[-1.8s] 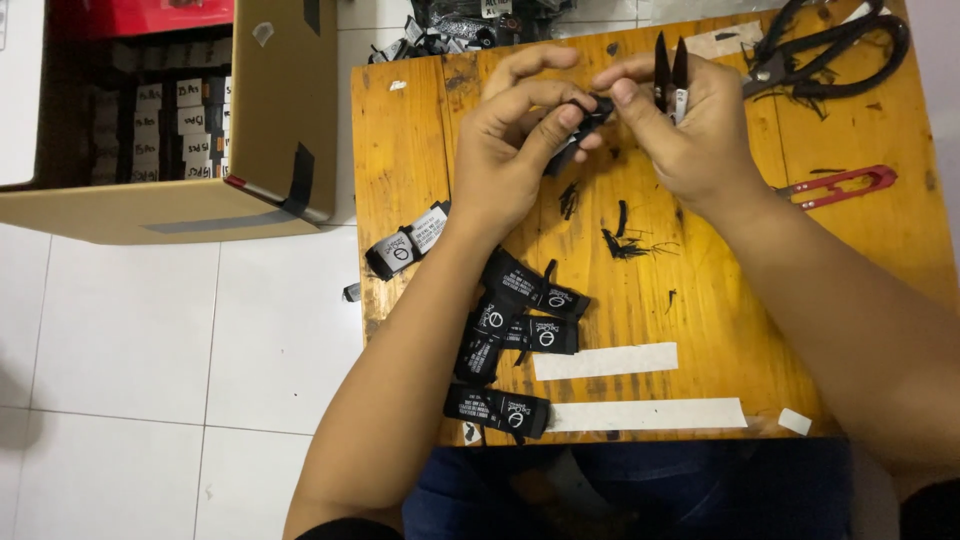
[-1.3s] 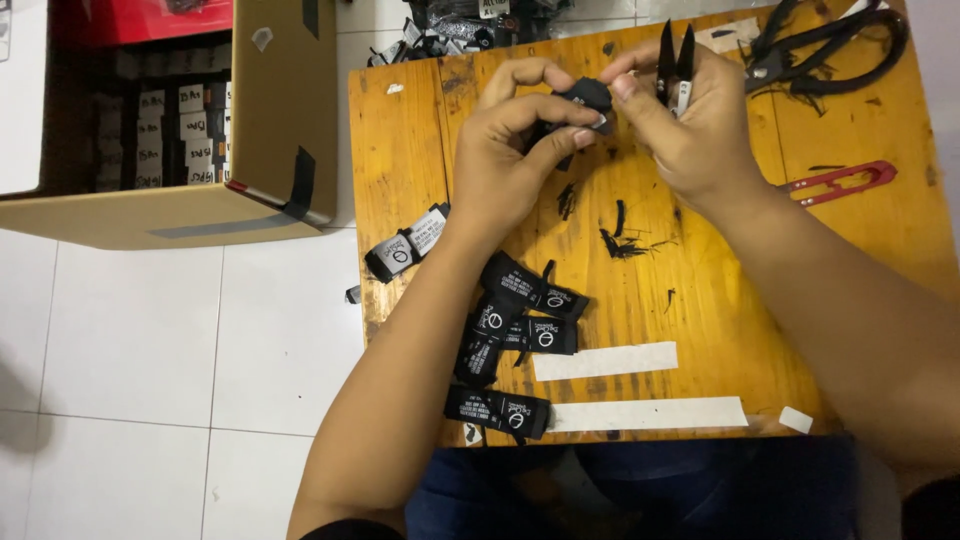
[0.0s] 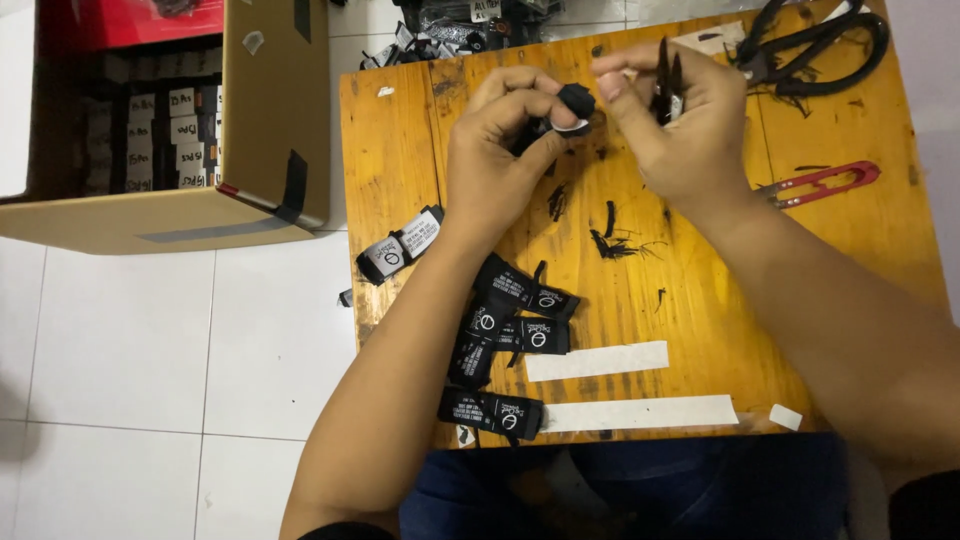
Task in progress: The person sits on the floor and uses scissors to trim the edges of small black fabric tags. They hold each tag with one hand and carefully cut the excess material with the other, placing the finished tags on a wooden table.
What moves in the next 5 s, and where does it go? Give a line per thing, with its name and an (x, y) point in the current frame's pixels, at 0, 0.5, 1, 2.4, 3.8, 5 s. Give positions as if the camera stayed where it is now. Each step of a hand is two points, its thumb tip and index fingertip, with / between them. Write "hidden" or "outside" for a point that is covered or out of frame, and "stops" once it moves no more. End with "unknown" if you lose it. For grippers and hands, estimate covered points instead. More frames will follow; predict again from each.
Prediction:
small black thread snips: (667, 89) (645, 102) (654, 95) (603, 109) (586, 113) (586, 112)
left hand: (571, 129)/(567, 119) (578, 130)/(554, 135) (573, 133)/(566, 94) (570, 122)/(571, 112) (558, 114)/(562, 109) (561, 113)/(565, 107)
right hand: (604, 73)/(597, 69) (579, 105)/(582, 107) (595, 91)/(590, 100) (608, 66)/(590, 149) (598, 80)/(593, 164) (598, 80)/(596, 167)

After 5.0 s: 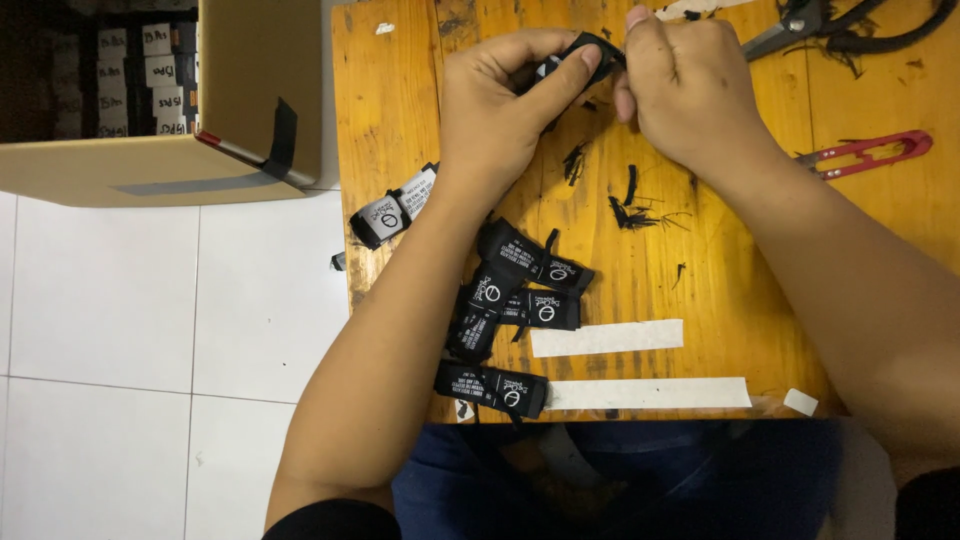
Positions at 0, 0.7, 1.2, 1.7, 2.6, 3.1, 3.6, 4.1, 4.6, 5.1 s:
bunch of black fabric tags: (576, 63) (579, 64) (583, 75) (582, 81) stops
left hand: (593, 55)/(597, 48) (593, 56)/(597, 48) (602, 64)/(609, 59) (604, 69)/(607, 63) (601, 67)/(607, 61) (606, 72)/(609, 63) stops
right hand: (637, 17)/(624, 124) (639, 11)/(626, 121) (637, 17)/(624, 118) (635, 20)/(624, 123) (633, 19)/(621, 122) (634, 19)/(624, 125) (633, 23)/(633, 96) (638, 21)/(630, 118) stops

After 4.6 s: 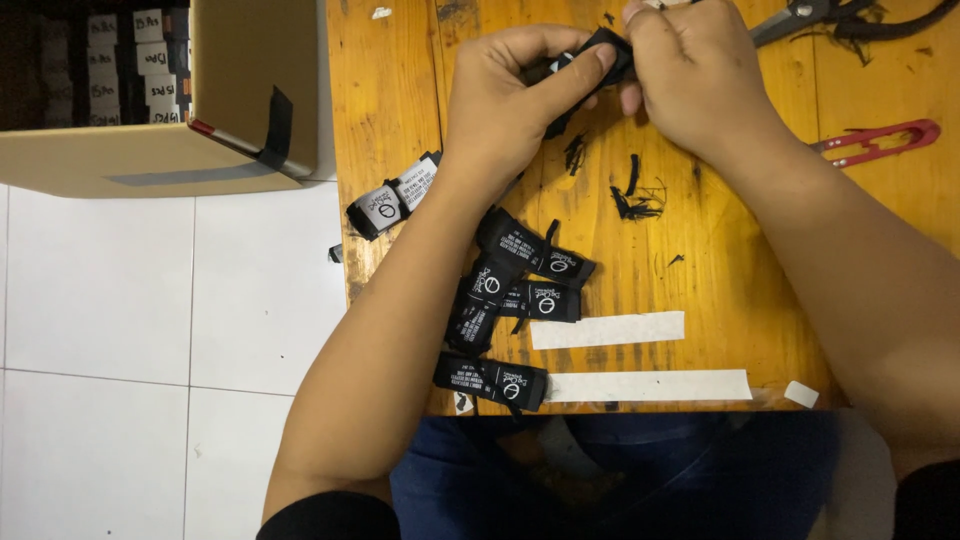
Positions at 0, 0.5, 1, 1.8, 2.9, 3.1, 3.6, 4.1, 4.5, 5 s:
left hand: (607, 56)/(613, 53) (610, 58)/(613, 49) (608, 53)/(613, 51) (596, 41)/(596, 34) (601, 53)/(608, 48) (601, 53)/(608, 47) (602, 52)/(608, 49) (604, 53)/(610, 50) (603, 51)/(606, 46) (599, 51)/(600, 42)

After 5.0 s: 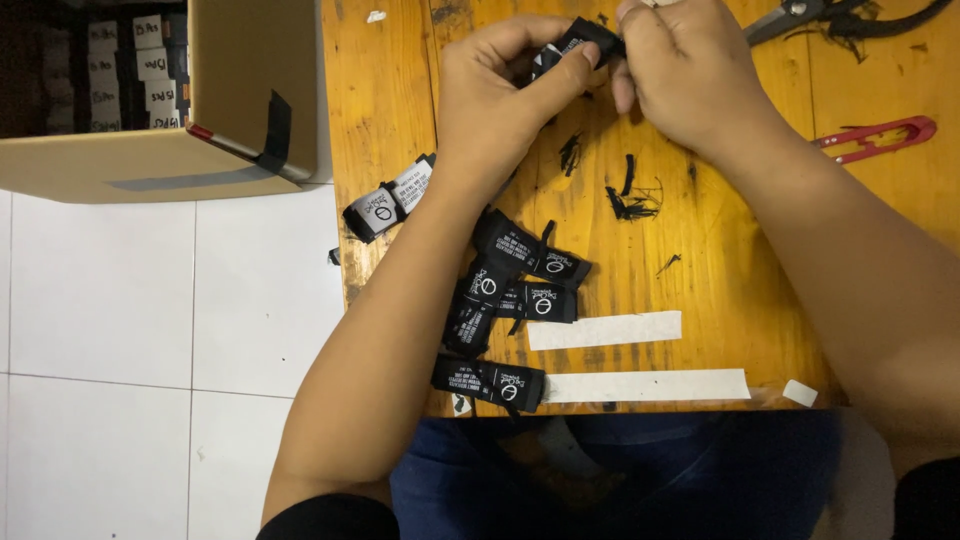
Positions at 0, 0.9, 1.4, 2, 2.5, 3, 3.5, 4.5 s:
small black thread snips: (617, 46) (668, 13) (701, 0) outside (717, 3) (693, 22) outside (706, 2)
left hand: (590, 52)/(591, 43) (530, 16)/(569, 37) (585, 65)/(602, 54) (573, 67)/(576, 2) (574, 66)/(568, 11) (572, 63)/(582, 28) (584, 48)/(584, 44) (596, 54)/(596, 46)
right hand: (629, 5)/(626, 107) outside/(624, 54) (623, 23)/(636, 21) (630, 5)/(635, 4) (611, 12)/outside (609, 24)/(618, 20) outside/(631, 6) outside

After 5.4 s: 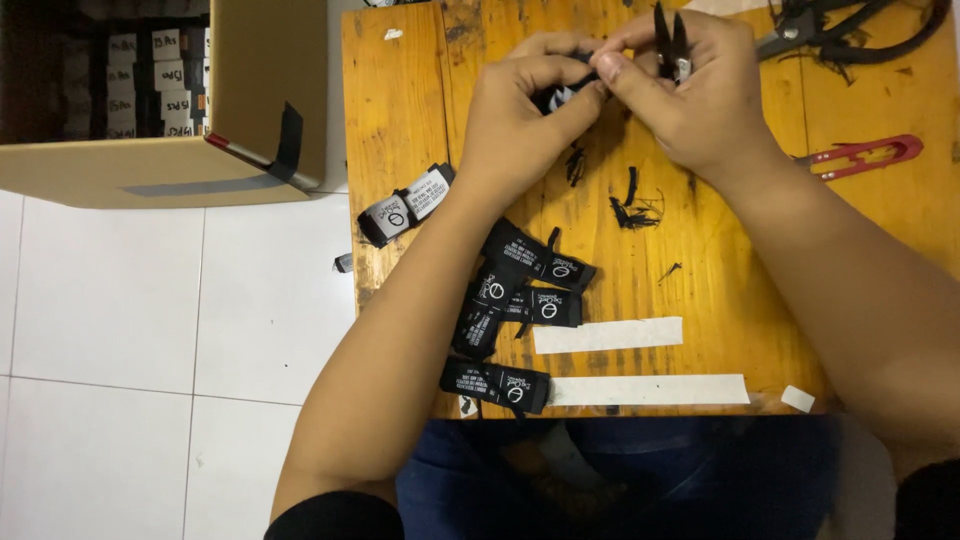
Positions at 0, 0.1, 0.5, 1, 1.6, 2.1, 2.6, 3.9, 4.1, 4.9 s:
bunch of black fabric tags: (570, 90) (573, 88) (578, 84) (561, 72) (558, 72) (563, 74) (567, 77) (588, 66) (592, 68) (599, 89)
small black thread snips: (672, 48) (679, 40) (685, 33) (636, 43) (615, 62) (617, 61) (617, 62) (684, 45) (689, 37) (700, 34)
left hand: (602, 89)/(613, 80) (604, 91)/(613, 80) (604, 79)/(610, 97) (593, 66)/(599, 57) (593, 66)/(597, 62) (595, 62)/(603, 57) (599, 64)/(607, 64) (588, 61)/outside (594, 62)/(573, 8) (608, 73)/(618, 46)
right hand: (600, 53)/(607, 54) (609, 43)/(609, 43) (612, 32)/(616, 41) (655, 10)/(619, 93) (641, 36)/(636, 111) (644, 19)/(641, 89) (647, 23)/(637, 105) (608, 48)/(640, 48) (612, 38)/(633, 39) (623, 40)/(637, 35)

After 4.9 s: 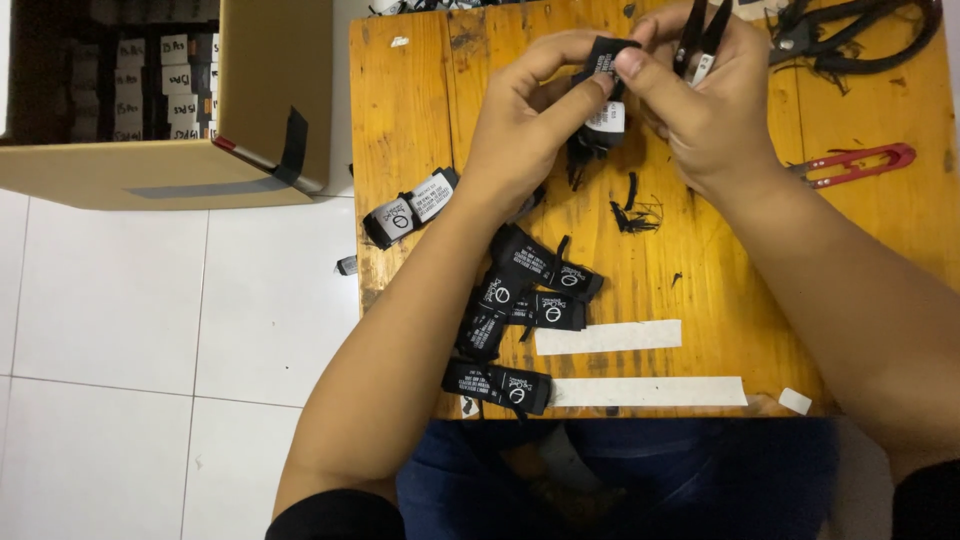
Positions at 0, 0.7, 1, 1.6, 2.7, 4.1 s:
small black thread snips: (698, 44) (705, 22) (636, 62) (625, 67) (626, 65) (685, 50)
left hand: (609, 80)/(618, 54) (606, 75)/(622, 76) (601, 70)/(612, 59) (604, 69)/(614, 64) (606, 73)/(617, 66) (596, 56)/(610, 68)
right hand: (623, 49)/(637, 44) (677, 15)/(638, 52) (652, 19)/(626, 103) (648, 30)/(634, 124) (644, 23)/(640, 127) (606, 59)/(611, 40)

